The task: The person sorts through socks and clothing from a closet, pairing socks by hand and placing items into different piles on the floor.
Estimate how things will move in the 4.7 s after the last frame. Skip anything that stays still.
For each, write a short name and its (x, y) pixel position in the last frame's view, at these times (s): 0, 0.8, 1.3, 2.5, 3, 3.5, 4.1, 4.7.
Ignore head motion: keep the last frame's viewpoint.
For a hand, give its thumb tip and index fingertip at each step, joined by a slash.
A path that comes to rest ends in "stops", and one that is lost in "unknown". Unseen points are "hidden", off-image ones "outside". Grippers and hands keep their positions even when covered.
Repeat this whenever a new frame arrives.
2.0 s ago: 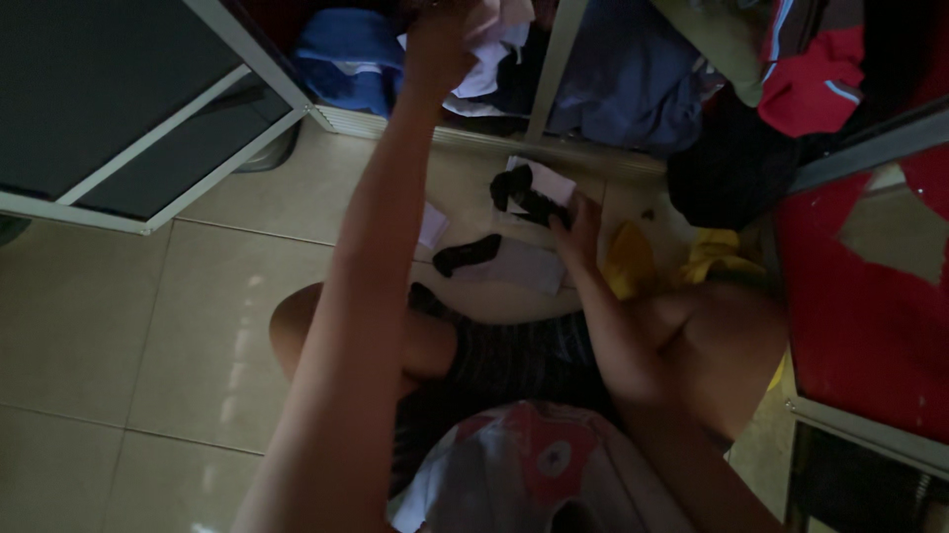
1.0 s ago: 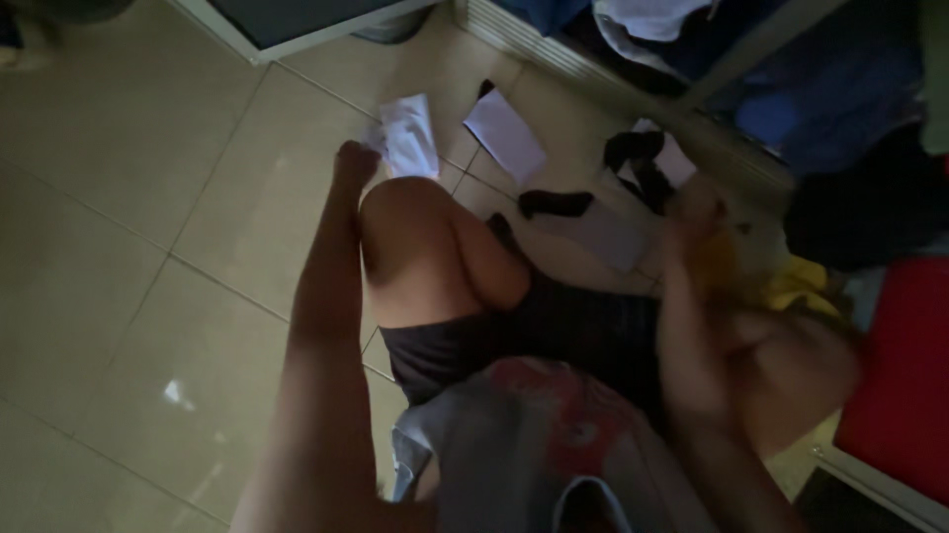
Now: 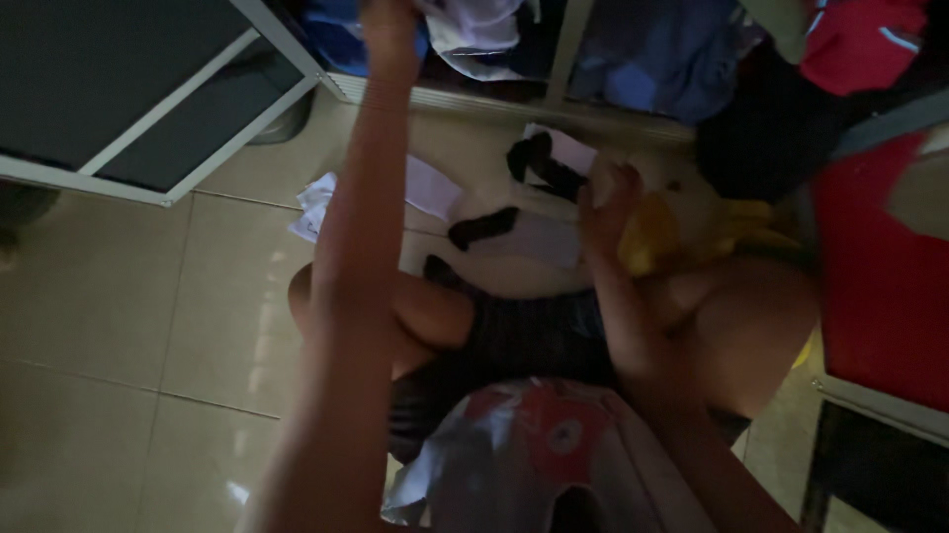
white sock with black sole: hidden (460, 174) (547, 249) (545, 236) (553, 233) (521, 248) (533, 256) (532, 249)
white sock with black sole: hidden (431, 115) (422, 174) (481, 166) (500, 148) (526, 203) (533, 242) (527, 227)
right hand: (586, 188)/(609, 166) (484, 214)/(488, 199) (568, 223)/(560, 215) (570, 216)/(562, 207) (581, 222)/(573, 204) (563, 207)/(542, 201) (568, 246)/(549, 216) (563, 257)/(550, 244)

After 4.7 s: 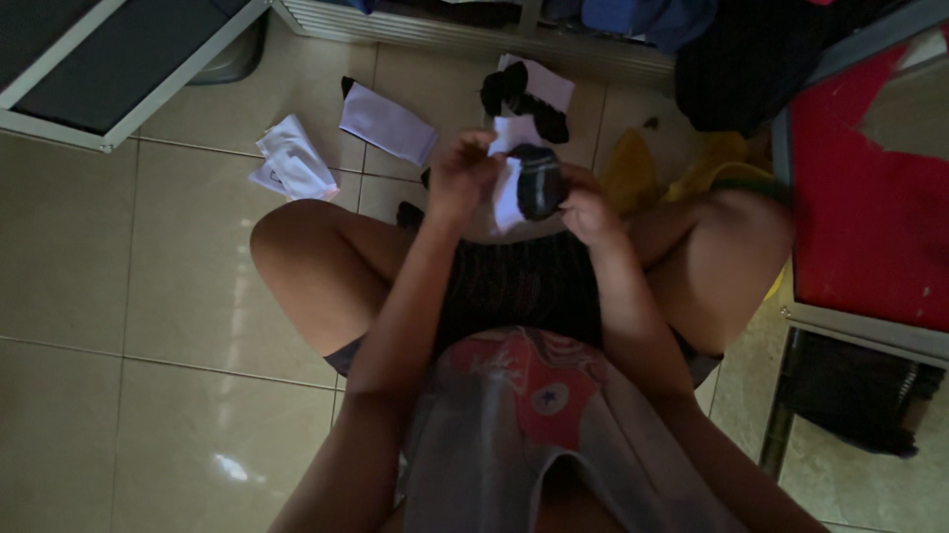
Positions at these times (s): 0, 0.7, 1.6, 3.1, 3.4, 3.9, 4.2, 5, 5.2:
white sock with black sole: (526, 190) (548, 154) (479, 169) (521, 101) (501, 90) (484, 108) (476, 110) (486, 127) (491, 134)
white sock with black sole: (520, 166) (471, 132) (467, 158) (517, 88) (495, 74) (476, 99) (467, 102) (477, 119) (482, 126)
left hand: (504, 161)/(496, 141) (440, 135)/(437, 128) (437, 117)/(447, 106) (522, 170)/(519, 150) (518, 135)/(515, 109) (488, 133)/(472, 88) (476, 139)/(453, 84) (424, 117)/(466, 89) (425, 112)/(468, 86)
right hand: (559, 197)/(545, 183) (565, 153)/(564, 157) (544, 236)/(533, 232) (531, 44)/(543, 20) (540, 36)/(537, 4) (538, 120)/(563, 120) (521, 130)/(539, 139) (545, 137)/(558, 148) (551, 149)/(564, 134)

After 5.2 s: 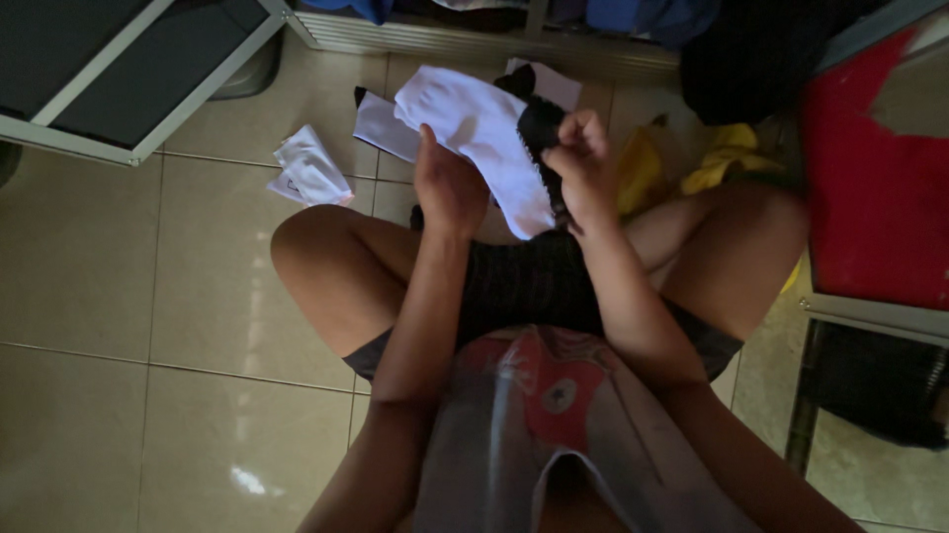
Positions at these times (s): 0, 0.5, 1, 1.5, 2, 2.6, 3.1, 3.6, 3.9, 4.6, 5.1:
white sock with black sole: (489, 144) (481, 143) (469, 102) (499, 161) (488, 166) (514, 176) (528, 172) (518, 127) (530, 156) (558, 176) (522, 175)
white sock with black sole: (480, 136) (473, 136) (465, 96) (496, 153) (486, 158) (514, 172) (525, 167) (515, 124) (529, 155) (557, 181) (520, 172)
left hand: (423, 125)/(465, 98) (415, 120)/(447, 94) (419, 101)/(447, 76) (487, 148)/(491, 134) (472, 157)/(480, 161) (480, 183)/(479, 185) (490, 175)/(496, 149) (516, 176)/(503, 145) (506, 180)/(502, 148) (484, 187)/(489, 180) (511, 168)/(521, 160)
right hand: (550, 156)/(562, 141) (547, 175)/(522, 136) (515, 149)/(524, 123) (515, 154)/(513, 137) (543, 146)/(535, 150) (566, 129)/(568, 134) (571, 111)/(563, 125) (588, 107)/(582, 80) (580, 152)/(571, 156) (579, 181)/(570, 138) (561, 243)/(547, 209)

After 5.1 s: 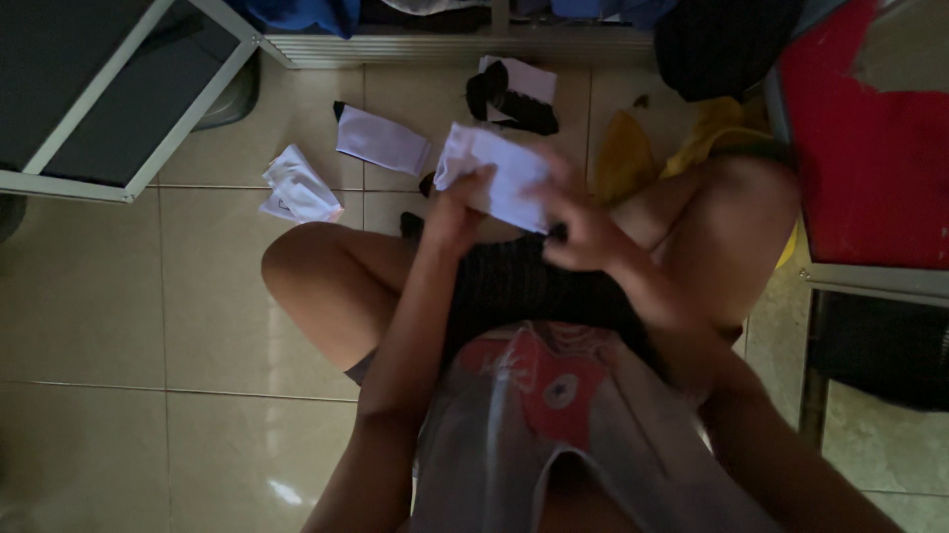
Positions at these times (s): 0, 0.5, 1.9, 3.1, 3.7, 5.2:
white sock with black sole: (497, 178) (515, 169) (530, 176) (507, 157) (497, 179) (518, 76)
white sock with black sole: (494, 175) (512, 168) (536, 176) (507, 157) (497, 175) (518, 75)
left hand: (485, 171)/(496, 162) (479, 166)/(473, 140) (500, 179)/(525, 106) (454, 148)/(471, 145) (461, 154)/(461, 137) (493, 75)/(474, 47)
right hand: (541, 241)/(523, 209) (550, 188)/(562, 153) (501, 170)/(498, 128) (568, 159)/(546, 138) (514, 183)/(513, 161) (534, 91)/(564, 62)

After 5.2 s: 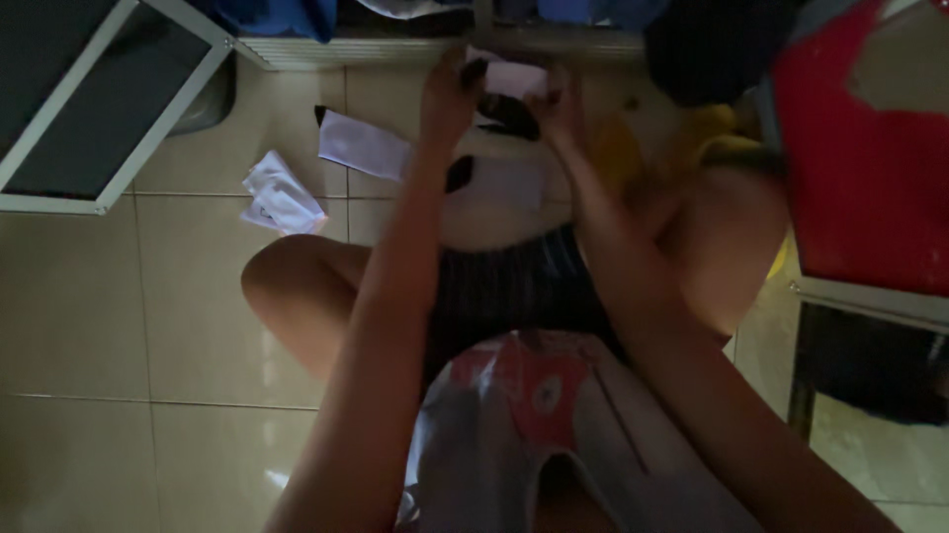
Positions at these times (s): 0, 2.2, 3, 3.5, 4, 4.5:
white sock with black sole: (509, 78) (502, 107) stops
white sock with black sole: (509, 77) (502, 105) stops
cream and black sock: hidden (305, 88) (283, 267) (260, 259) stops
left hand: (482, 76)/(462, 46) (384, 25)/(385, 13) (351, 212)/(343, 181) (353, 171)/(346, 159) outside (341, 17)/outside
right hand: (525, 92)/(556, 62) (481, 141)/(490, 99) (361, 224)/(360, 199) (433, 216)/(436, 202) (495, 190)/(496, 176) (495, 130)/(470, 131)

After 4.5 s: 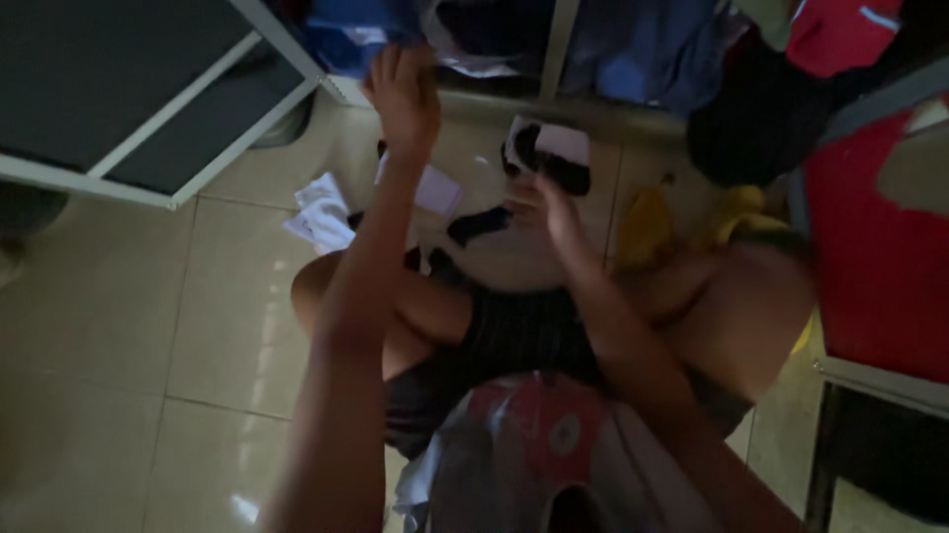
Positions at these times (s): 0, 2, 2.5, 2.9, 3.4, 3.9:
gray sock with black foot: (504, 227) (504, 227) (504, 227) (504, 227) (536, 246) (542, 240)
left hand: (425, 73)/(429, 60) (539, 228)/(541, 214) (535, 226)/(532, 209) (522, 224)/(515, 210) (508, 226)/(492, 219) (519, 233)/(528, 205)

